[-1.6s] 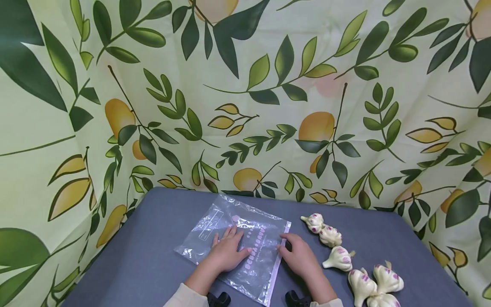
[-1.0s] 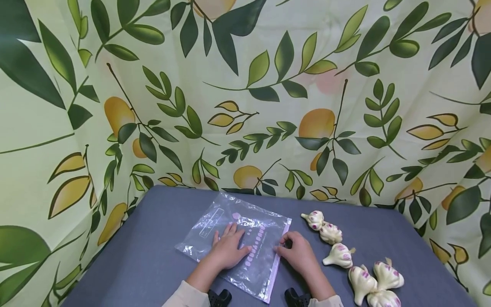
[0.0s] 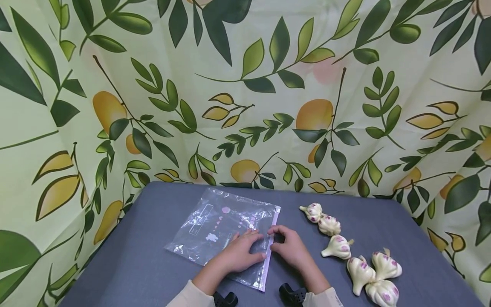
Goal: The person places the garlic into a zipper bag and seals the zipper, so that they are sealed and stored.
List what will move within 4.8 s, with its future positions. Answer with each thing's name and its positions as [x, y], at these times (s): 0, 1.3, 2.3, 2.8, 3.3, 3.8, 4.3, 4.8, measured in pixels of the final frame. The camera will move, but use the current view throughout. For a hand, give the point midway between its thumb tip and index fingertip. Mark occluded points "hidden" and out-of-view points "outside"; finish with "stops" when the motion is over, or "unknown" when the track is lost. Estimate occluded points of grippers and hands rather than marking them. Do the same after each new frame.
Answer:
left hand: [268, 248] [268, 244] [264, 243] [264, 238] [262, 239] stops
right hand: [272, 243] [266, 243] [259, 251] [256, 243] [257, 245] [271, 237] [322, 217] [328, 225]

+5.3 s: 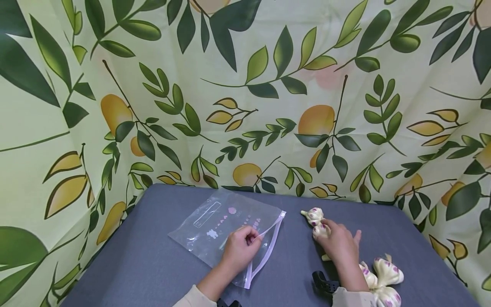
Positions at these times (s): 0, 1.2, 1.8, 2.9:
white garlic bulb with purple streaks: [321, 232] [293, 237] [292, 235] [291, 231]
right hand: [324, 229] [295, 240] [295, 234] [293, 231]

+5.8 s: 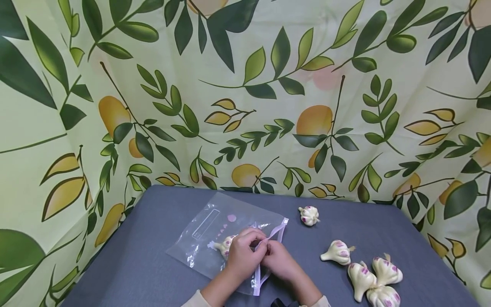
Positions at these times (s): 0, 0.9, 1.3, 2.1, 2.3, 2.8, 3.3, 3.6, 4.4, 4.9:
white garlic bulb with purple streaks: [338, 252] [338, 252] [338, 252] [324, 246] [318, 245] [307, 247] [302, 248] [301, 246] stops
left hand: [269, 244] [260, 239] [255, 231] stops
right hand: [257, 257] [318, 223] [337, 230] [325, 240] [318, 240] [308, 244] [305, 247] [303, 246] stops

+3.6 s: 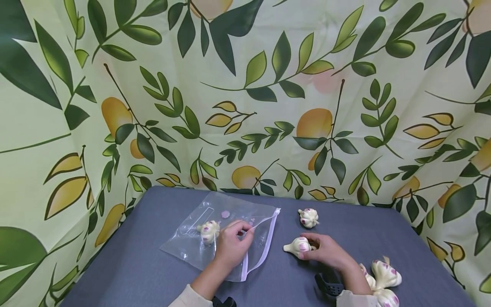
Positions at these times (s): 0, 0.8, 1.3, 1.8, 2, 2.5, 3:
white garlic bulb with purple streaks: [300, 247] [300, 246] [301, 244] [301, 241] [301, 238] [290, 230] [269, 239]
right hand: [303, 248] [303, 247] [302, 245] [303, 241] [305, 238] [293, 229] [270, 239]

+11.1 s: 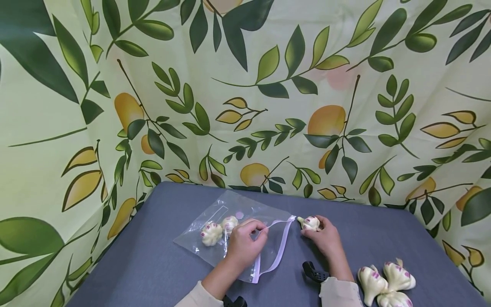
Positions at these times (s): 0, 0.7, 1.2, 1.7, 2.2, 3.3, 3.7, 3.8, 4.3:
white garlic bulb with purple streaks: [311, 225] [315, 212] [313, 208] [311, 212] [309, 218] [280, 249] [269, 251] [267, 249] hidden
right hand: [314, 226] [317, 210] [315, 207] [312, 213] [309, 221] [280, 253] [268, 255] [264, 254] [258, 253]

